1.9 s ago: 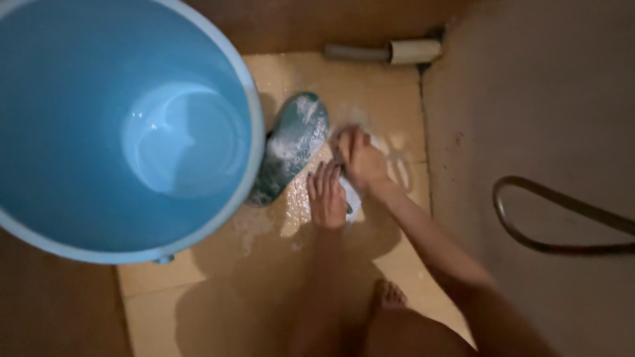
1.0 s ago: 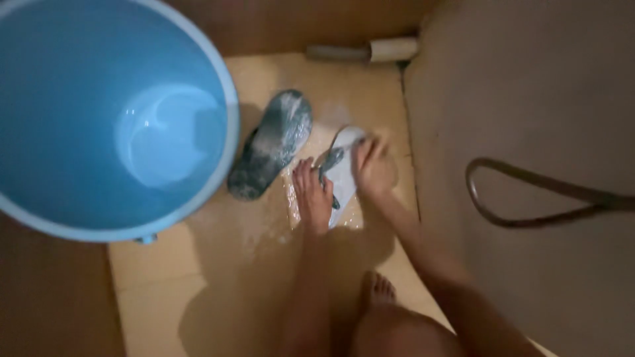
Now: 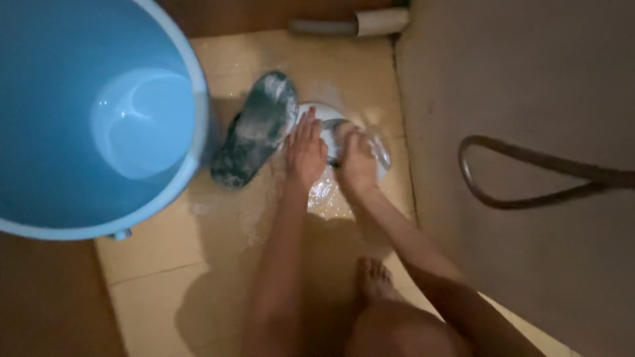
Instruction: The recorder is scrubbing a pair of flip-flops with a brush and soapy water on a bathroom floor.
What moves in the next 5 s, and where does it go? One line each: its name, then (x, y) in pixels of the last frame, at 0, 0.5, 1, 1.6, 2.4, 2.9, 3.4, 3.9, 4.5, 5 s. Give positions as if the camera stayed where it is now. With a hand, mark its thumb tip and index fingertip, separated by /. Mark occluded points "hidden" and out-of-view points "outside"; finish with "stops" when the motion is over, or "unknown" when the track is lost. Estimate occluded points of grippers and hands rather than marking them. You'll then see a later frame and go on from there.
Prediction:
white and green flip-flop: (337, 142) (334, 152) (333, 153) (333, 154) (329, 154) (338, 151) stops
white and green flip-flop: (256, 129) (256, 129) (256, 129) (256, 129) (256, 129) (240, 128) (244, 132) (254, 147) (266, 151) (273, 136)
scrub brush with white bristles: (346, 142) (356, 105) (362, 125) (361, 121) (344, 147) (334, 112) (304, 138) (303, 99) (271, 107) (291, 53)
left hand: (323, 140)/(321, 118) (325, 170)/(311, 164) (316, 163)/(299, 143) (313, 164)/(298, 145) (313, 161)/(295, 143) (259, 155)/(232, 137) (253, 154)/(224, 130) (255, 144)/(224, 129) (255, 154)/(225, 136) (264, 176)/(247, 152)
right hand: (342, 155)/(353, 133) (350, 114)/(367, 93) (356, 135)/(380, 122) (351, 151)/(360, 132) (350, 145)/(361, 130) (329, 125)/(351, 104) (301, 151)/(316, 123) (296, 106)/(311, 91) (271, 112)/(272, 82) (274, 46)/(302, 32)

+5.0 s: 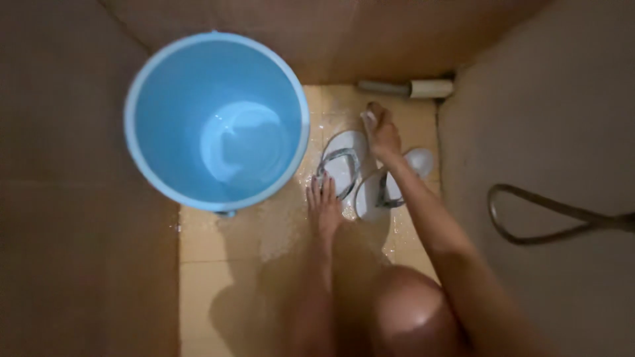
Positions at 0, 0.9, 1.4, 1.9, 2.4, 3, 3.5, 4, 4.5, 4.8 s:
scrub brush with white bristles: (372, 119) hidden hidden hidden hidden hidden outside hidden outside hidden
left hand: (337, 197)/(329, 178) (367, 254)/(371, 231) unknown

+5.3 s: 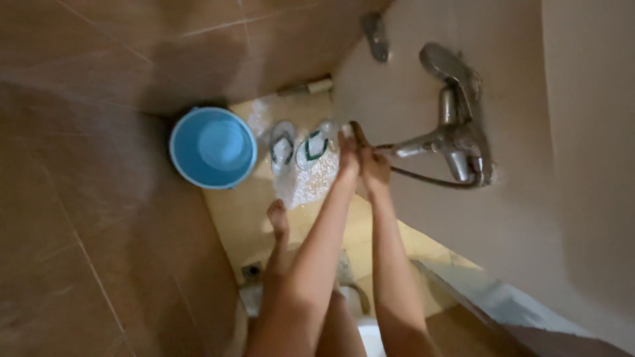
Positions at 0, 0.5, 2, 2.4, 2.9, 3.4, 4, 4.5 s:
scrub brush with white bristles: (355, 144) (373, 169) (366, 144) (352, 173) (362, 164) (374, 174) (362, 171) (360, 158)
left hand: (361, 131)/(357, 127) (366, 131)/(377, 135) (361, 132)/(362, 123) (348, 152)/(360, 147) (355, 144)/(367, 137) (376, 137)/(377, 129) (359, 146)/(357, 136) (340, 134)/(342, 132)
right hand: (365, 146)/(368, 139) (388, 173)/(374, 167) (361, 175)/(372, 147) (354, 137)/(365, 117) (360, 135)/(378, 114) (386, 175)/(379, 161) (369, 179)/(367, 163) (375, 163)/(366, 155)

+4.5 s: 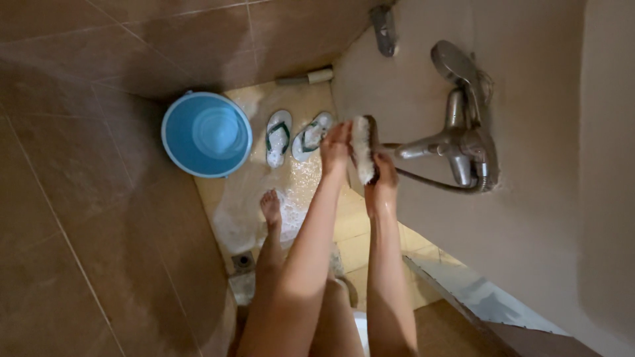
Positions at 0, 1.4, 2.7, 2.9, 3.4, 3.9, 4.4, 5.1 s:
scrub brush with white bristles: (365, 150) (353, 127) (360, 163) (359, 154) (375, 147) (382, 173) (379, 201) (332, 277)
left hand: (345, 123)/(347, 121) (333, 157)/(325, 160) (358, 127)/(375, 125) (356, 120)/(369, 118) (373, 118)/(371, 110) (387, 131)/(382, 122) (356, 181)/(356, 181) (311, 264)/(304, 264)
right hand: (381, 156)/(372, 147) (365, 128)/(358, 122) (363, 136)/(369, 115) (360, 136)/(369, 112) (373, 155)/(386, 131) (392, 164)/(377, 165) (384, 208)/(385, 197) (332, 285)/(333, 272)

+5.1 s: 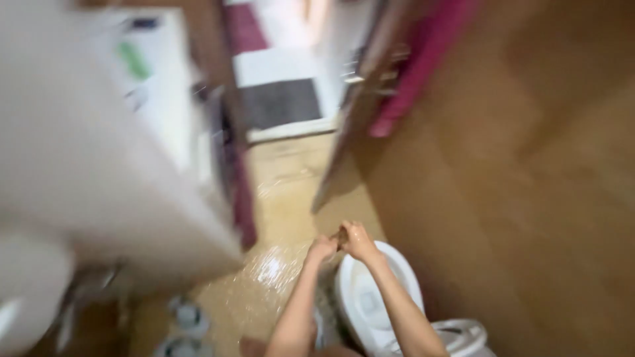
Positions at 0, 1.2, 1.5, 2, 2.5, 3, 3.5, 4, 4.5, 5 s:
white and green flip-flop: (189, 315) (189, 315) (189, 315) (189, 315) (189, 315) (189, 315) (380, 142) (375, 132) (376, 131) (368, 113)
left hand: (337, 239)/(335, 243) (289, 324)/(287, 321) (434, 215)/(435, 211) (499, 248)/(511, 260) (374, 166)/(382, 165) (358, 174)/(362, 174) (364, 165)/(367, 165) (372, 127)/(370, 131) (374, 106)/(366, 109) (370, 123)/(371, 122)

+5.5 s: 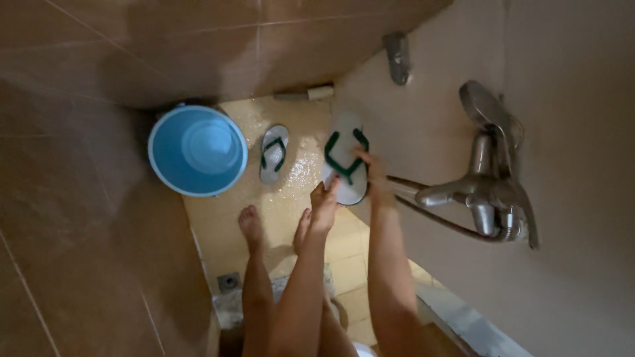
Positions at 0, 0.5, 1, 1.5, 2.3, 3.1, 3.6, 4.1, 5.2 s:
white and green flip-flop: (345, 159) (335, 146) (344, 143) (348, 153) (341, 164) (332, 144) (329, 159) (309, 155) (329, 152)
white and green flip-flop: (274, 154) (274, 154) (274, 154) (274, 154) (274, 154) (274, 154) (274, 154) (274, 154) (314, 154)
left hand: (337, 180)/(336, 178) (335, 169)/(340, 153) (333, 156)/(343, 155) (344, 160)/(338, 162) (337, 172)/(334, 165) (344, 168)/(333, 158) (331, 175)/(313, 166) (279, 180)/(277, 180) (318, 156)/(316, 157)
right hand: (357, 152)/(357, 147) (339, 174)/(346, 155) (346, 152)/(339, 154) (362, 169)/(368, 165) (369, 177)/(367, 173) (353, 160)/(363, 153) (346, 171)/(350, 164) (321, 158)/(324, 151) (335, 156)/(338, 147)

